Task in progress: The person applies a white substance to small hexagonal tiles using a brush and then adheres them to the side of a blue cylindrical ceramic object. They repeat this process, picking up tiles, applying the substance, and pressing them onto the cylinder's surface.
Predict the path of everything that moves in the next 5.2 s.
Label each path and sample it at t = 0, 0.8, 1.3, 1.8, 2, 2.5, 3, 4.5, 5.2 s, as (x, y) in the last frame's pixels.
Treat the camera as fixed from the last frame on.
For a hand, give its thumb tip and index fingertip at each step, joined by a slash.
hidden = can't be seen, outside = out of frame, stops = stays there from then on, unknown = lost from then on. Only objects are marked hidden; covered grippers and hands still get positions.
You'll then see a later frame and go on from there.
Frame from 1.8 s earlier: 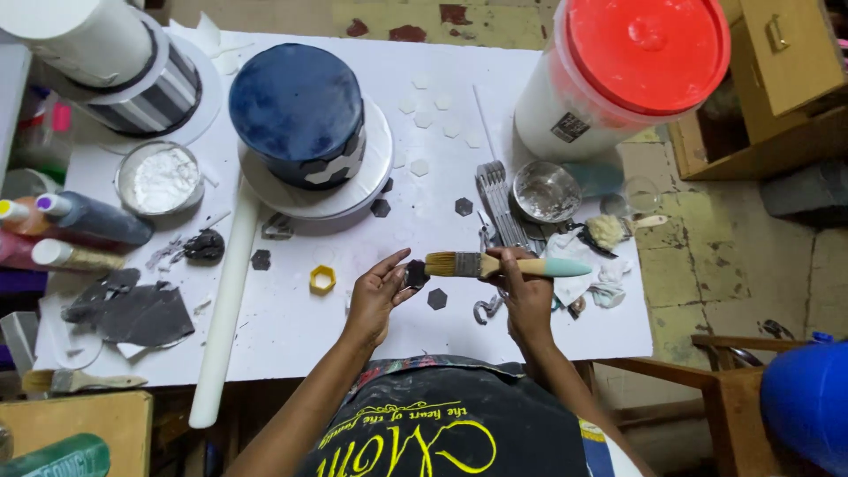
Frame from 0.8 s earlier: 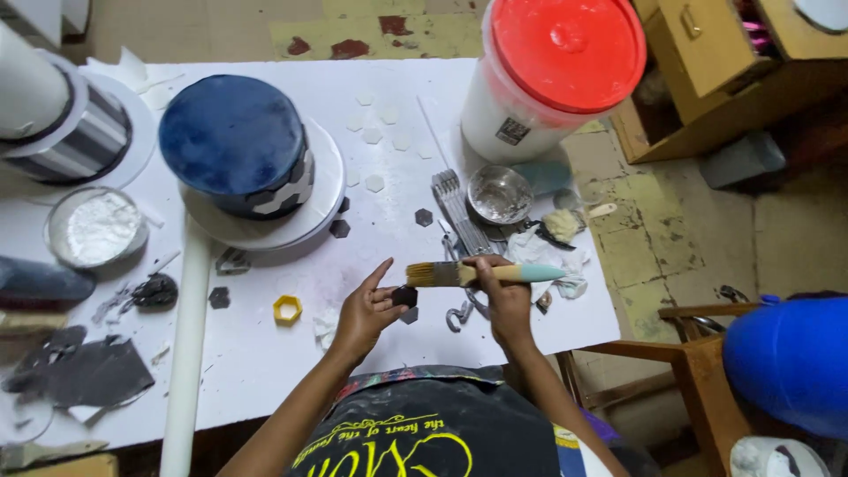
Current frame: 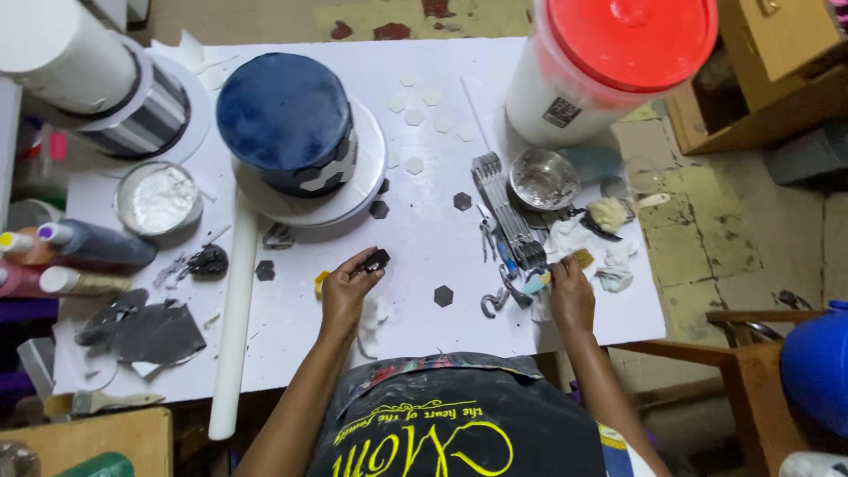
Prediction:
black hexagon tile: (378, 258) (279, 217) (284, 201) (282, 204) (280, 201) (284, 200) hidden hidden hidden
left hand: (383, 274)/(370, 248) (292, 213)/(285, 209) (299, 198)/(294, 193) (294, 200)/(285, 193) (295, 203)/(285, 196) (296, 199)/(286, 194) (291, 198)/(282, 189) (290, 230)/(277, 225) (382, 318)/(390, 311)
right hand: (555, 275)/(554, 269) (490, 283)/(479, 265) (457, 271)/(450, 259) (336, 230)/(339, 230) (317, 216)/(319, 220) (304, 201)/(302, 204) (304, 195)/(300, 202) (296, 200)/(290, 204) (413, 311)/(414, 288)

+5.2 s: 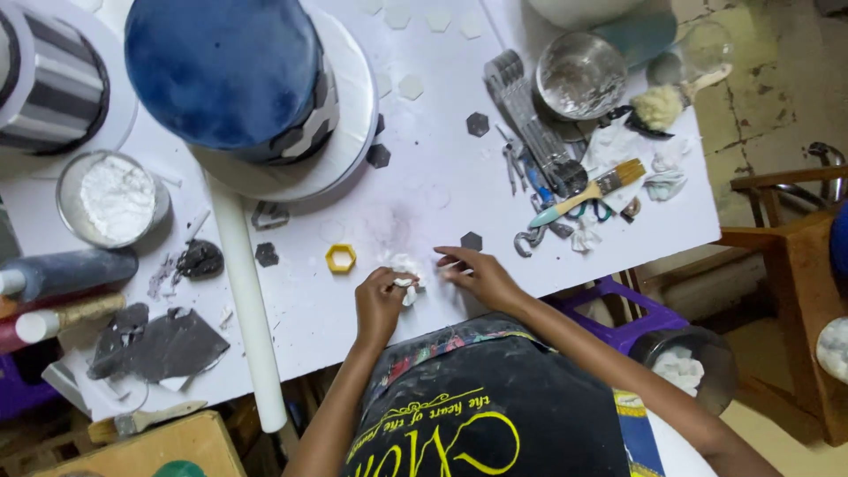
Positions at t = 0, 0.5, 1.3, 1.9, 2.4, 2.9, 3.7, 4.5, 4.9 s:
pastry brush with teal-tipped handle: (588, 193) (588, 193) (588, 193) (581, 196) (584, 205) (664, 181) (748, 256) (634, 193) (502, 215)
white hexagon tile: (470, 27) (470, 27) (470, 27) (470, 27) (470, 27) (470, 27) (469, 30) (435, 197) (405, 238)
white hexagon tile: (439, 20) (439, 20) (439, 20) (439, 20) (433, 17) (451, 95) hidden (446, 75) (446, 75)
crumpled white tissue: (407, 282) (451, 265) (474, 252) (444, 208) stops
left hand: (407, 285)/(414, 277) (446, 265)/(443, 260) (453, 246)/(464, 249) (448, 152)/(444, 160) (437, 25)/(424, 5) (446, 86)/(440, 86) (467, 39)/(460, 20) (431, 197)/(428, 180) (401, 236)/(401, 210)
right hand: (442, 276)/(437, 247) (465, 278)/(458, 241) (494, 249)/(489, 243) (597, 203)/(590, 189) (584, 205)/(578, 197) (659, 162)/(659, 159) (758, 235)/(749, 231) (648, 183)/(631, 184) (504, 219)/(492, 223)

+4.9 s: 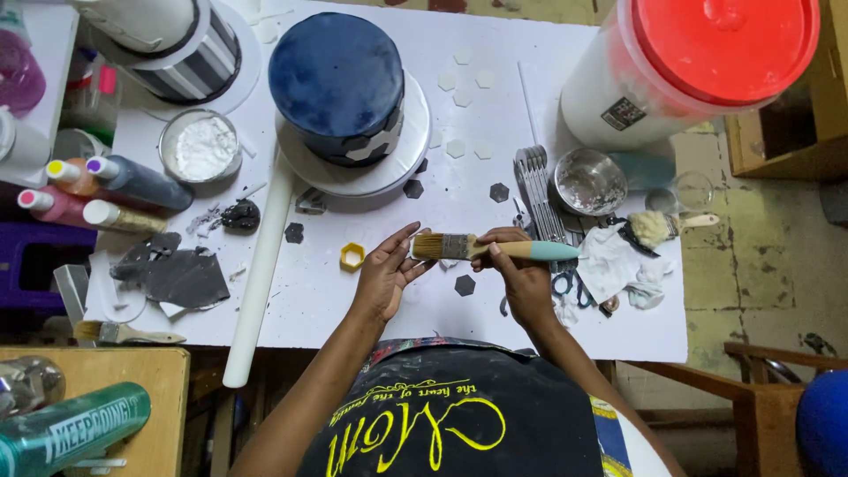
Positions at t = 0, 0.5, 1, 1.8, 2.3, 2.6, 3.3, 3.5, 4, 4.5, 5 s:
pastry brush with teal-tipped handle: (493, 248) (508, 256) (527, 263) (611, 280) (599, 276) (596, 276) (587, 276) stops
white hexagon tile: (412, 246) (421, 245) (437, 246) (343, 195) (331, 151) (340, 147) (341, 145) (343, 146) (351, 146) (364, 144) (371, 146)
left hand: (410, 241)/(417, 224) (409, 240)/(417, 222) (423, 240)/(433, 225) (345, 203)/(347, 193) (329, 156)/(322, 154) (331, 148)/(325, 150) (335, 148)/(324, 149) (338, 150)/(325, 150) (347, 155)/(327, 154) (354, 150)/(321, 153) (359, 152)/(314, 150)
right hand: (492, 243)/(482, 245) (508, 250)/(497, 253) (526, 256)/(518, 259) (610, 279)/(612, 271) (593, 289)/(592, 275) (587, 291)/(588, 278) (578, 289)/(578, 279) stops

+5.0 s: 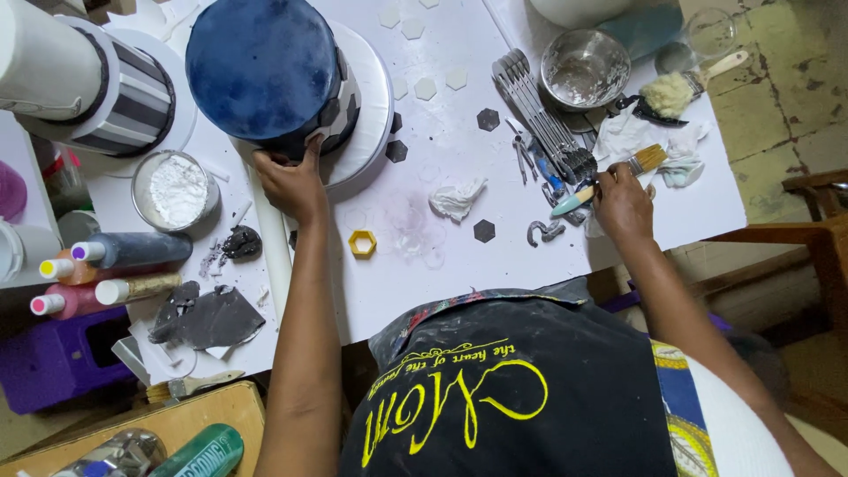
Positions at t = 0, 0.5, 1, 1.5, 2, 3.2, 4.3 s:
left hand: (321, 139)/(276, 155) (301, 161)/(305, 174) (332, 176)/(319, 176) (323, 159)/(314, 165) (302, 177)/(287, 180) (292, 168)/(281, 173) (391, 218)/(374, 200)
right hand: (599, 196)/(598, 180) (599, 192)/(598, 179) (599, 196)/(599, 182) (599, 195)/(598, 182) (600, 197)/(598, 181) (602, 198)/(597, 183) (556, 212)/(545, 195)

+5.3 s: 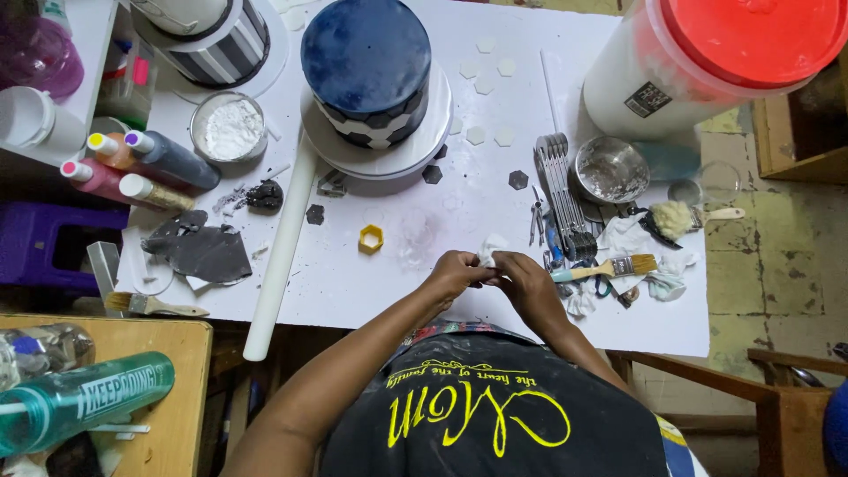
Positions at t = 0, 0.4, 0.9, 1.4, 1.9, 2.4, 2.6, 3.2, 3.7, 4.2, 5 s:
crumpled white tissue: (490, 252) (461, 256) (457, 265) (427, 214) (427, 214) (440, 213) (446, 209) (420, 219) stops
pizza cutter wheel: hidden hidden hidden hidden hidden hidden hidden hidden (594, 227) (597, 230) (631, 215)
steel multi-wheel cutter: (563, 196) (563, 196) (563, 196) (563, 196) (563, 196) (563, 196) (563, 196) (563, 196) (567, 204) (563, 209) (562, 216)
left hand: (500, 272)/(488, 275) (455, 276)/(457, 265) (398, 262)/(403, 259) (332, 269)/(335, 273) (338, 264)/(330, 251) (442, 231)/(438, 213) (438, 235)/(452, 216) (452, 239)/(464, 223) (545, 282)/(581, 253) (544, 274)/(572, 257) (531, 283)/(552, 250)
right hand: (490, 279)/(490, 259) (457, 273)/(460, 264) (453, 277)/(458, 263) (506, 253)/(506, 230) (618, 236)/(616, 220) (617, 238)/(620, 234) (607, 250)/(617, 236) (604, 247)/(610, 238) (594, 245)/(603, 240) (597, 245)/(608, 242) (628, 229)/(636, 223)

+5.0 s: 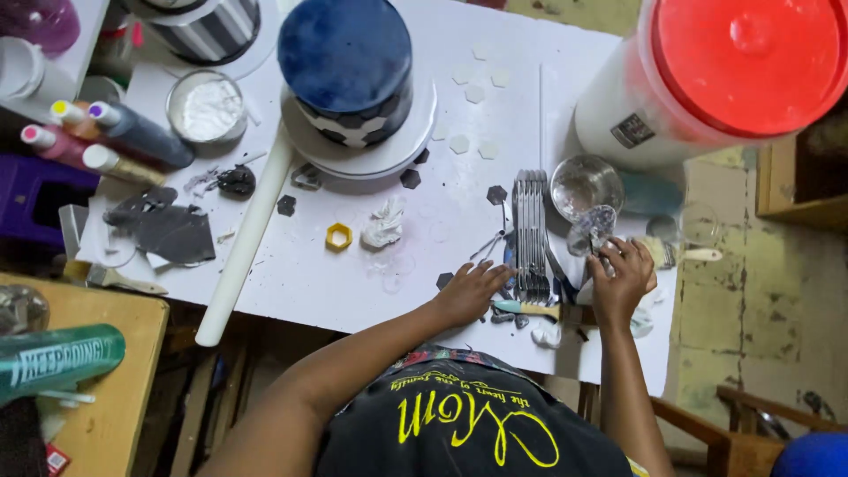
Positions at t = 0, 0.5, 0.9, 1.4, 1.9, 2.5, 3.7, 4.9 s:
white hexagon tile: (488, 150) (488, 150) (488, 150) (488, 150) (488, 150) (488, 150) (427, 249) (429, 257)
pizza cutter wheel: (596, 245) (577, 242) (465, 246) (452, 252) (434, 270) (495, 277) (466, 290) (449, 278)
left hand: (488, 301)/(512, 270) (360, 177)/(365, 174) (346, 174)/(339, 165) (325, 166)/(319, 155) (389, 224)/(385, 211) (462, 184)/(462, 172) (418, 247)/(435, 226) (411, 249)/(435, 235)
right hand: (591, 259)/(600, 253) (573, 249)/(559, 243) (454, 260)/(466, 251) (448, 268)/(460, 240) (416, 280)/(418, 279) (475, 284)/(476, 284) (461, 302)/(472, 294) (444, 290)/(451, 282)

